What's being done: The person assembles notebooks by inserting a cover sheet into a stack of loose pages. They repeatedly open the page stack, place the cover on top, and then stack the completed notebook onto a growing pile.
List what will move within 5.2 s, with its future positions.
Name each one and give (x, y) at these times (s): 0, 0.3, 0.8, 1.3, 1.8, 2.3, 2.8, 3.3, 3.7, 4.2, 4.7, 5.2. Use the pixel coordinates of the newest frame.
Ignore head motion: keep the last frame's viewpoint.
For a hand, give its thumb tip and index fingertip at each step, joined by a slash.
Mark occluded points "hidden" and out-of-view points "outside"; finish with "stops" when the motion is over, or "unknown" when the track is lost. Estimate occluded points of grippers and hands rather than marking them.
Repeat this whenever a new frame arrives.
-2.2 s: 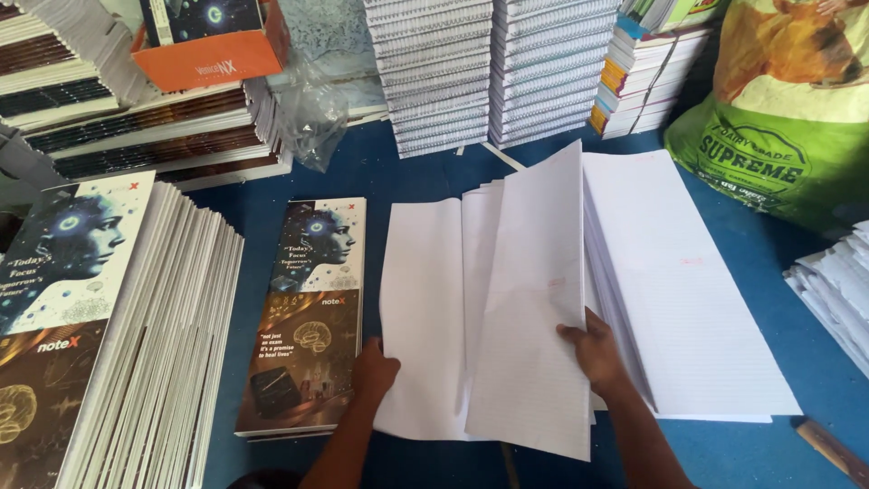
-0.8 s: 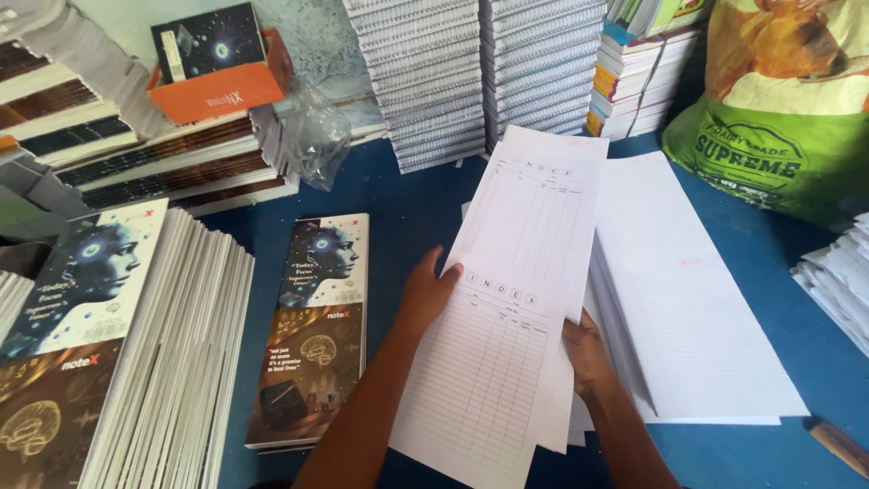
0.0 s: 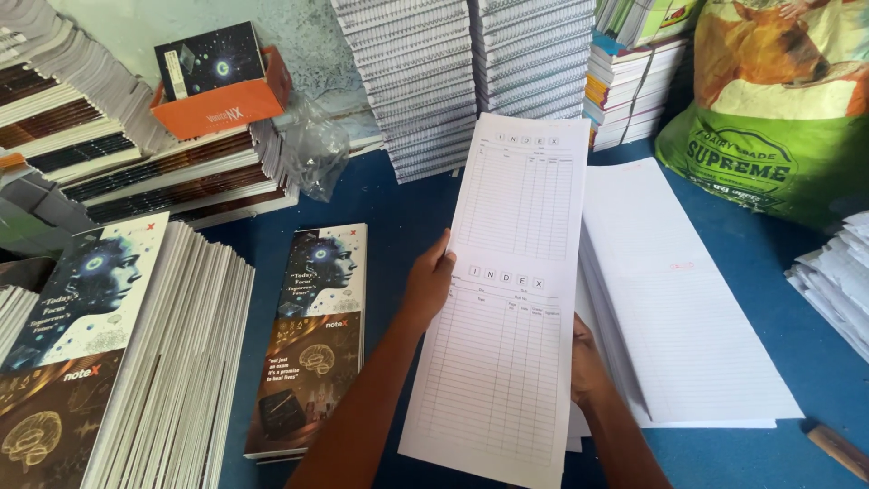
folded index sheet: (505, 285) (503, 279) (503, 279) (499, 280) (494, 285) (489, 290) (487, 280) (473, 284) (495, 322) (500, 335) stops
left hand: (453, 254)/(447, 233) (449, 250)/(443, 227) (447, 248)/(449, 233) (444, 247)/(455, 247) (455, 254)/(459, 259) (453, 263)/(455, 263) (444, 262)/(451, 258) (440, 263)/(445, 256) (450, 333)/(455, 338) (457, 389)/(457, 380) (433, 379)/(437, 381) (374, 393)/(342, 379)
right hand: (545, 316)/(535, 308) (542, 318)/(530, 315) (543, 321)/(532, 311) (539, 323)/(529, 316) (531, 332)/(520, 329) (525, 335)/(514, 327) (567, 313)/(529, 321) (505, 341)/(512, 327) (520, 355)/(529, 351) (528, 365)/(536, 372) (528, 363)/(538, 349) (528, 357)/(535, 344)

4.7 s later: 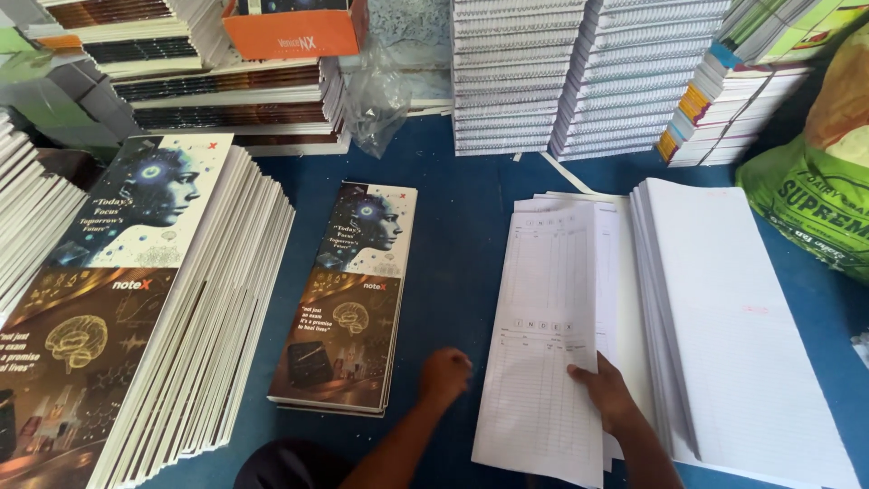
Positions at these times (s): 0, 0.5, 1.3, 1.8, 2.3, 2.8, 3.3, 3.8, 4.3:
folded index sheet: (546, 333) (548, 328) (548, 331) (563, 323) (609, 314) (598, 315) (590, 304) hidden hidden
printed noteX notebook cover: (350, 289) (350, 290) (366, 289) (408, 286) (477, 287) (481, 291) (534, 302) (566, 302) (553, 302)
left hand: (466, 360)/(468, 363) (406, 362)/(376, 341) (403, 373)/(400, 331) (441, 355)/(408, 302) (520, 380)/(490, 328) (516, 385)/(508, 333) (572, 417)/(556, 353) (634, 449)/(622, 407) (494, 280)/(483, 257)
right hand: (571, 368)/(579, 355) (575, 363)/(580, 350) (574, 366)/(582, 349) (591, 360)/(597, 341) (640, 358)/(654, 333) (621, 351)/(627, 329) (576, 351)/(574, 336) (593, 352)/(592, 334) (587, 346)/(585, 329)

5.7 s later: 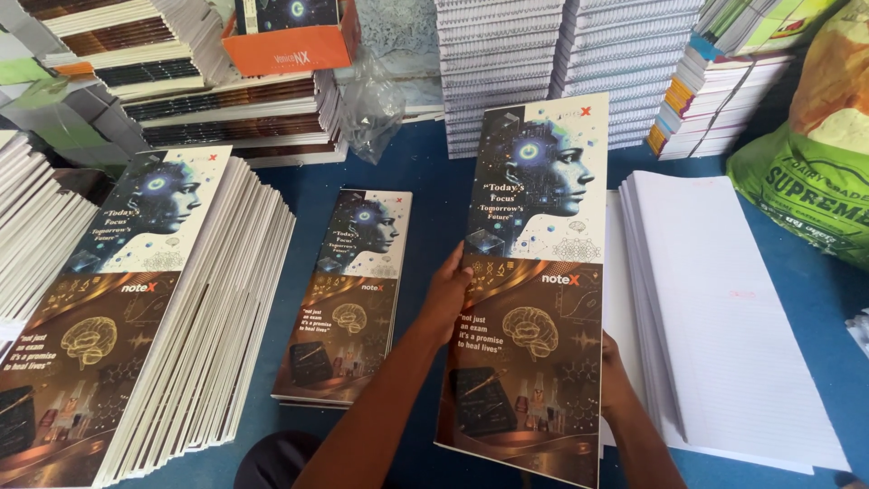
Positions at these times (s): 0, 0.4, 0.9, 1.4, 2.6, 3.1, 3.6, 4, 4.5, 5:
printed noteX notebook cover: (532, 278) (533, 275) (542, 275) (536, 298) (410, 274) (54, 263) outside outside outside outside
left hand: (468, 268)/(465, 243) (486, 277)/(471, 241) (493, 278)/(477, 241) (493, 301)/(481, 282) (388, 299)/(389, 259) (136, 280)/(141, 237) outside (4, 365)/(5, 339) (8, 375)/(11, 360) (38, 366)/(30, 321)
right hand: (564, 350)/(562, 336) (566, 359)/(564, 344) (588, 332)/(587, 313) (573, 339)/(574, 325) (493, 301)/(494, 291) (259, 268)/(263, 250) (132, 318)/(148, 298) (136, 326)/(156, 310) (127, 336)/(169, 324) (128, 331)/(177, 301)

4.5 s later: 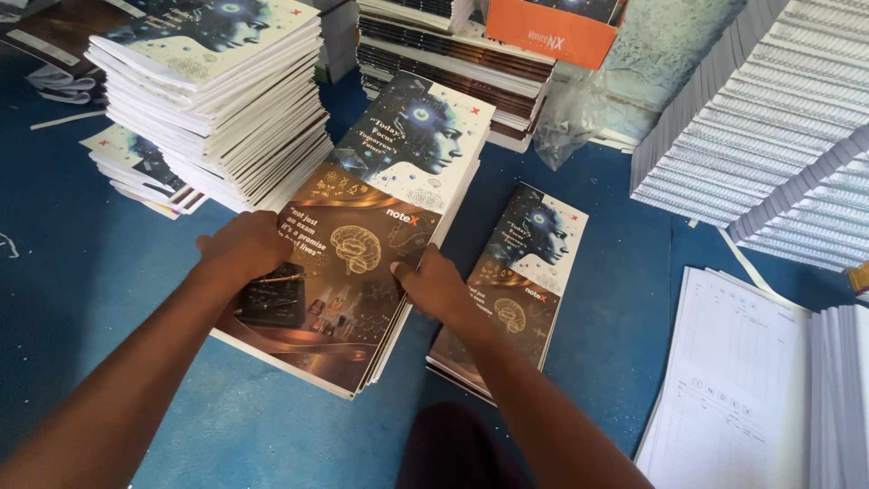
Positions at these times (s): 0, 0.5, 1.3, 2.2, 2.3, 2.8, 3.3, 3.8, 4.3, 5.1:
printed noteX notebook cover: (369, 221) (382, 218) (604, 258) stops
folded index sheet: (722, 401) (722, 401) (722, 401) (722, 401) (722, 401) (722, 401) (720, 407) (752, 426) (740, 414) (664, 382)
left hand: (281, 250)/(276, 236) (307, 254)/(306, 210) (650, 234)/(668, 218) outside/(692, 461) outside/(688, 460) outside/(689, 462) outside/(688, 461) outside/(691, 461) (699, 450)/(691, 438) (594, 388)/(587, 370)
right hand: (394, 265)/(415, 266) (410, 264)/(429, 248) (710, 420)/(729, 379) outside outside outside outside (764, 488)/outside (731, 479)/(732, 468) (678, 488)/(705, 466)

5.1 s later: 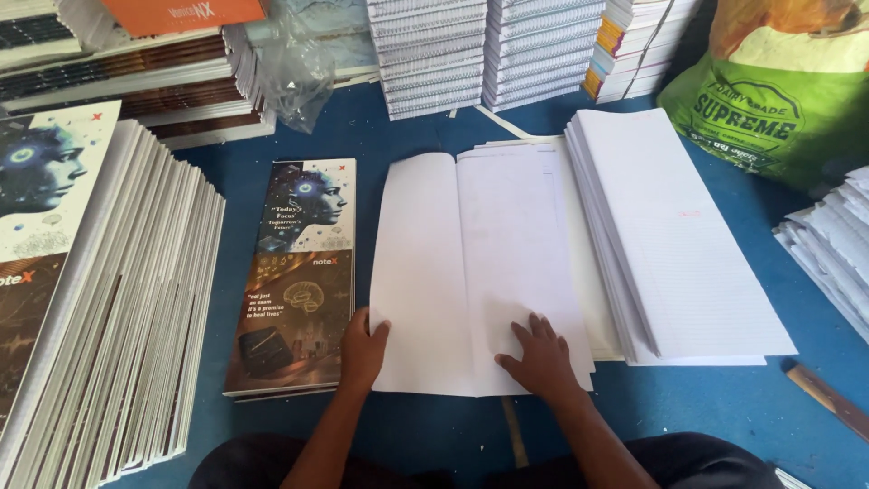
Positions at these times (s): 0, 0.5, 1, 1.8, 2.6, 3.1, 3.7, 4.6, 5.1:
folded index sheet: (462, 274) (465, 275) (465, 275) (465, 275) (465, 275) (465, 275) (465, 275) (432, 286) (439, 265)
folded bundle of ruled pages: (675, 228) (675, 228) (675, 228) (675, 228) (652, 233) (622, 238) (609, 245) (533, 257) (512, 262)
left hand: (386, 323)/(379, 310) (382, 341)/(377, 322) (425, 346)/(423, 328) (592, 342)/(591, 333) (624, 321)/(620, 304) (573, 314)/(567, 301) (538, 325)/(538, 320) (396, 337)/(368, 318) (427, 266)/(431, 253)
right hand: (500, 358)/(517, 324) (509, 352)/(524, 322) (598, 316)/(615, 284) (657, 331)/(672, 302) (639, 309)/(636, 301) (669, 296)/(672, 303) (639, 276)/(645, 271) (558, 278)/(561, 266) (542, 282)/(547, 269)

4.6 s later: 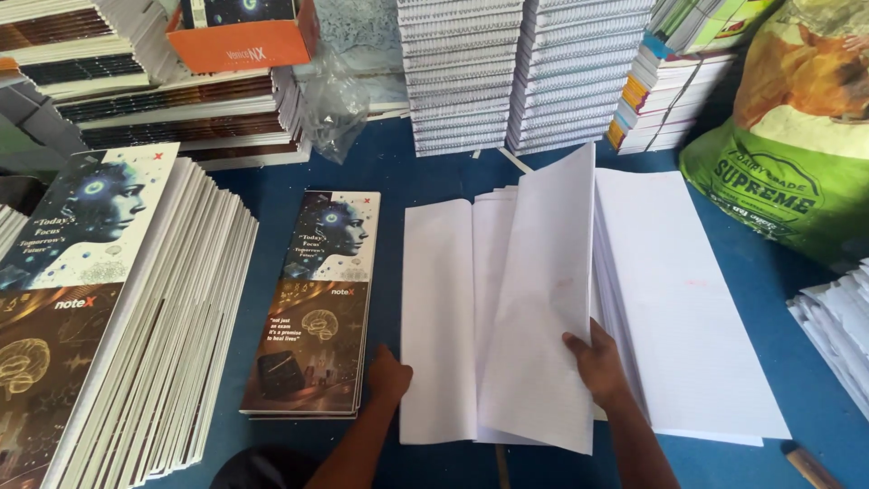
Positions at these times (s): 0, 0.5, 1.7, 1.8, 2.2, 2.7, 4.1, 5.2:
folded index sheet: (445, 319) (453, 306) (511, 289) (517, 292) (521, 288) (518, 282) (506, 286) (546, 278)
folded bundle of ruled pages: (546, 306) (525, 307) hidden hidden hidden hidden hidden hidden
left hand: (406, 367)/(382, 345) (441, 308)/(447, 294) (468, 253)/(460, 242) (471, 259)/(465, 241) (474, 251)/(468, 233) (467, 246)/(461, 228) (471, 261)/(471, 262) (499, 271)/(505, 261)
right hand: (567, 333)/(572, 319) (551, 334)/(558, 319) (557, 324)/(550, 308) (565, 316)/(553, 308) (557, 321)/(545, 318) (553, 326)/(543, 322) (543, 336)/(533, 332) (593, 309)/(554, 303)

